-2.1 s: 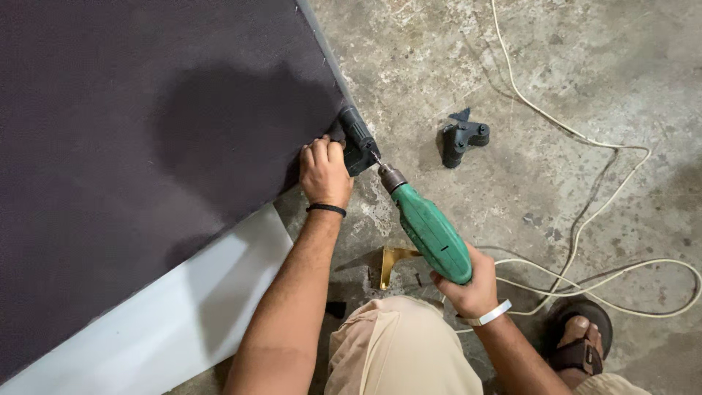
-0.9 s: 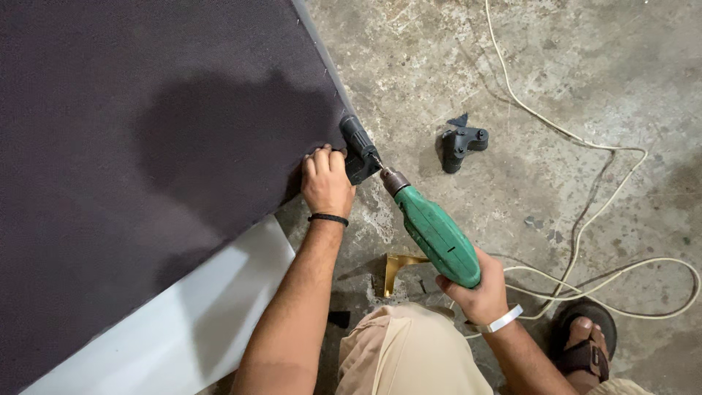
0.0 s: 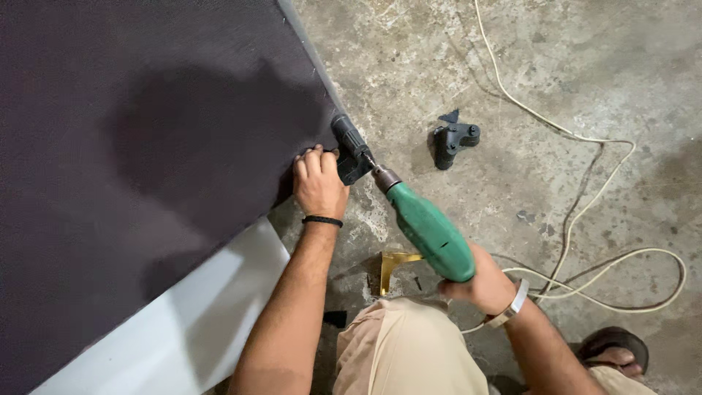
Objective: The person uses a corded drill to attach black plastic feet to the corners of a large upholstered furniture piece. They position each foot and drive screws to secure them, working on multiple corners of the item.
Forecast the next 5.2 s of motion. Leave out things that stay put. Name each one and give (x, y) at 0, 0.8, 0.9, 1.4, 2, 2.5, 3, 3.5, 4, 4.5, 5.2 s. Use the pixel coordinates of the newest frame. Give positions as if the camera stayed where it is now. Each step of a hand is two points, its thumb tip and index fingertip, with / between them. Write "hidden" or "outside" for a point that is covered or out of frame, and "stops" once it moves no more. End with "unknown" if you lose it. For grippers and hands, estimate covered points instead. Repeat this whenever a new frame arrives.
green corded drill: (428, 227) (419, 223) (417, 221) (411, 218) (397, 222) (400, 213) (415, 223) (418, 239) (418, 237) (420, 239) (410, 237)
left hand: (337, 164)/(333, 157) (339, 166)/(335, 155) (336, 165)/(334, 156) (332, 166)/(330, 152) (331, 171)/(328, 155) (332, 181)/(329, 156) (326, 176)/(325, 159) (332, 168)/(330, 154) (333, 165)/(329, 153) (332, 165)/(333, 154) (321, 175)/(334, 155)
right hand: (440, 290)/(430, 249) (438, 274)/(437, 246) (435, 274)/(435, 247) (430, 273)/(431, 247) (422, 267)/(423, 237) (427, 260)/(423, 229) (432, 273)/(432, 244) (439, 286)/(437, 265) (435, 283)/(435, 263) (437, 289)/(436, 267) (431, 282)/(433, 257)

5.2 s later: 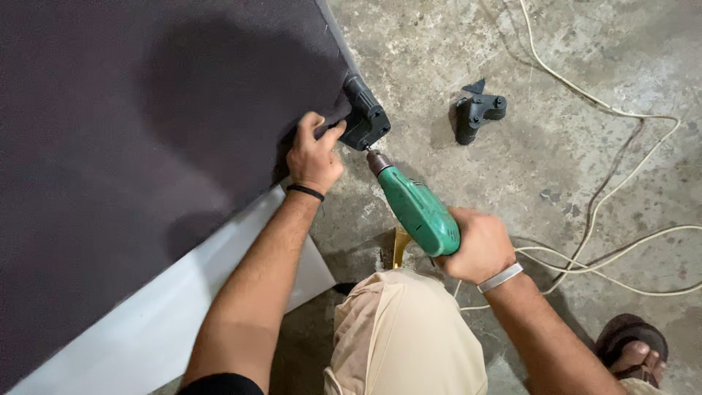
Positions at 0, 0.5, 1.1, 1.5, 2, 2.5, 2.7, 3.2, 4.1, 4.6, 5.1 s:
green corded drill: (416, 207) (416, 210) (408, 202) (399, 201) (449, 234) (555, 229) (534, 229) (528, 224) (516, 216) (514, 214) (540, 163)
black plastic corner foot: (477, 112) (477, 112) (477, 112) (477, 112) (477, 112) (477, 112) (466, 95) (446, 152) (458, 178) (459, 171) (453, 170)
left hand: (326, 146)/(339, 125) (303, 130)/(310, 134) (304, 136)/(310, 139) (304, 131)/(310, 134) (347, 147)/(349, 141) (436, 90)/(436, 74) (434, 87)/(431, 81) (424, 142)/(421, 134) (448, 170)/(444, 158) (451, 124)/(454, 120) (445, 180)/(430, 166)
right hand: (437, 253)/(439, 228) (436, 253)/(439, 229) (422, 246)/(421, 220) (415, 242)/(421, 220) (464, 277)/(470, 245) (538, 278)/(543, 268) (528, 282)/(532, 272) (524, 275)/(528, 261) (505, 260)/(508, 254) (502, 255)/(509, 252) (525, 213)/(532, 205)

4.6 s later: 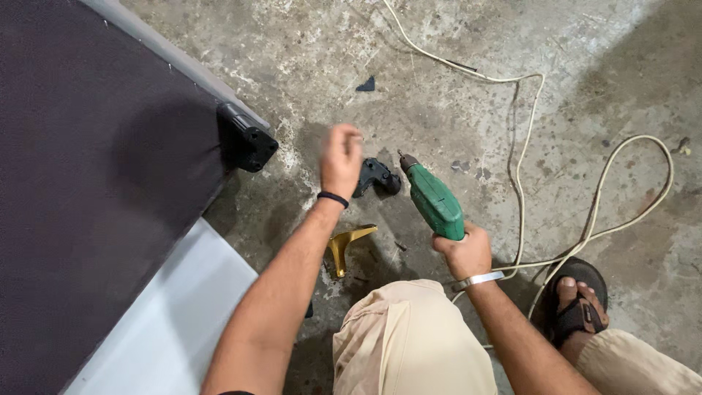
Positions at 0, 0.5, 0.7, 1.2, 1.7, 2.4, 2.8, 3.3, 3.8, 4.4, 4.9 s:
green corded drill: (435, 200) (430, 152) (433, 94) (412, 193) (340, 187) (319, 238) (239, 214) (167, 220) (123, 220) (127, 206) (90, 205)
black plastic corner foot: (376, 177) (371, 176) (375, 181) outside outside outside outside outside outside outside outside
left hand: (354, 137)/(355, 134) (368, 188)/(352, 179) (364, 200)/(350, 185) outside outside outside outside outside outside outside outside
right hand: (436, 241)/(444, 236) (433, 200)/(438, 190) (427, 163)/(426, 148) (441, 270)/(433, 250) (383, 265)/(383, 240) (340, 339)/(340, 306) (265, 314)/(263, 289) (192, 320)/(197, 287) (148, 317)/(153, 285) (149, 301)/(149, 268) (113, 294)/(125, 266)

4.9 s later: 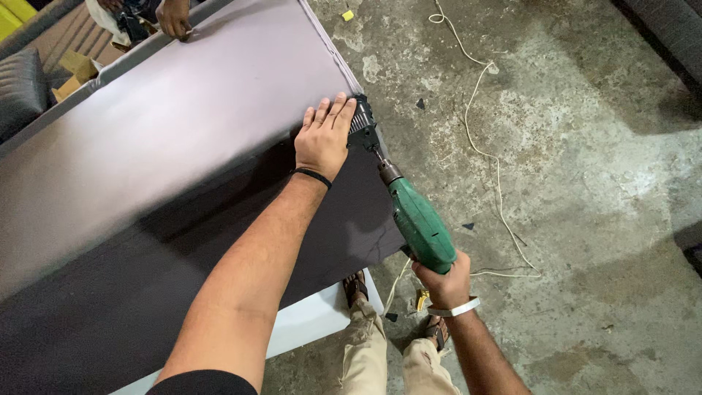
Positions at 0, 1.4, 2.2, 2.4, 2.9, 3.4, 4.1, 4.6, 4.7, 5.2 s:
green corded drill: (421, 224) (405, 214) (404, 206) (405, 205) (404, 206) (427, 231) (416, 220) (438, 241) (448, 245) (419, 225)
left hand: (338, 124)/(350, 101) (343, 125)/(352, 105) (343, 125)/(350, 105) (343, 125)/(350, 104) (340, 122)/(348, 100) (339, 141)/(360, 96) (341, 142)/(358, 96) (343, 140)/(356, 97) (342, 139)/(355, 97) (335, 143)/(351, 96)
right hand: (419, 266)/(419, 254) (413, 256)/(417, 237) (405, 247)/(414, 233) (405, 247)/(411, 229) (404, 245)/(410, 231) (424, 276)/(424, 263) (414, 268)/(412, 256) (438, 291)/(417, 245) (448, 298)/(422, 250) (417, 280)/(411, 243)

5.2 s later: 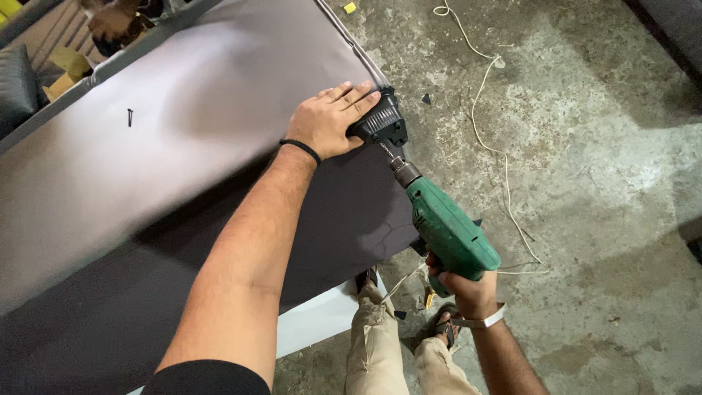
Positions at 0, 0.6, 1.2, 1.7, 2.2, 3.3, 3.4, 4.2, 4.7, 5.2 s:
green corded drill: (449, 225) (436, 218) (415, 219) (409, 213) (402, 209) (476, 266) (488, 275) (358, 390) (343, 385) (328, 379)
black plastic corner foot: (381, 120) (378, 116) (378, 122) (379, 124) (377, 123) (387, 142) (384, 145) (327, 158) stops
left hand: (357, 141)/(378, 94) (354, 139)/(374, 91) (355, 141)/(373, 98) (355, 141)/(374, 102) (354, 141)/(374, 100) (373, 164)/(377, 126) (377, 168)/(379, 131) outside/(357, 394) (348, 386)/(345, 385) (259, 263)/(296, 299)
right hand: (449, 280)/(440, 243) (430, 268)/(429, 247) (421, 265)/(426, 245) (416, 256)/(420, 235) (411, 252)/(415, 234) (469, 332)/(465, 287) (470, 339)/(469, 288) (376, 354)/(410, 330) (361, 350)/(383, 327) (353, 355)/(373, 327)

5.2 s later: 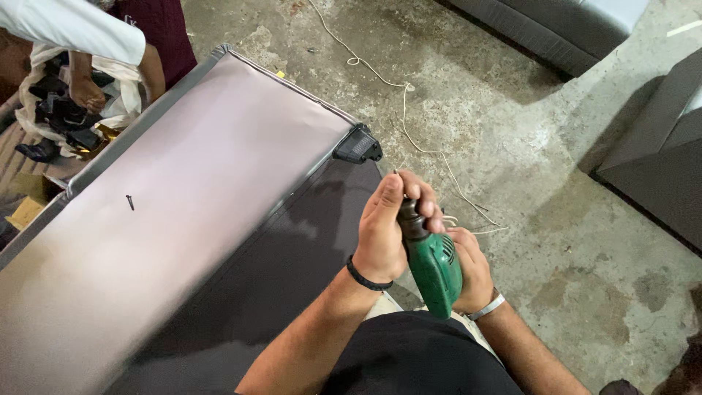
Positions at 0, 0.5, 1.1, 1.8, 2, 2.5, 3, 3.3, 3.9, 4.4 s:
green corded drill: (432, 266) (422, 266) (420, 269) (420, 272) (417, 267) (409, 262) (409, 256) (408, 252) (405, 252) (426, 230)
left hand: (388, 177)/(413, 194) (374, 177)/(398, 191) (369, 179)/(396, 192) (368, 180)/(392, 194) (359, 176)/(381, 190) (348, 172)/(369, 186) (350, 170)/(372, 179) (396, 188)/(397, 199) (384, 196)/(382, 204) (388, 190)/(388, 199)
right hand: (425, 275)/(435, 240) (418, 289)/(432, 236) (418, 298)/(426, 240) (414, 294)/(435, 238) (420, 297)/(433, 241) (429, 291)/(423, 246) (429, 279)/(429, 243) (428, 278)/(429, 239) (438, 262)/(433, 240) (460, 232)/(446, 212)

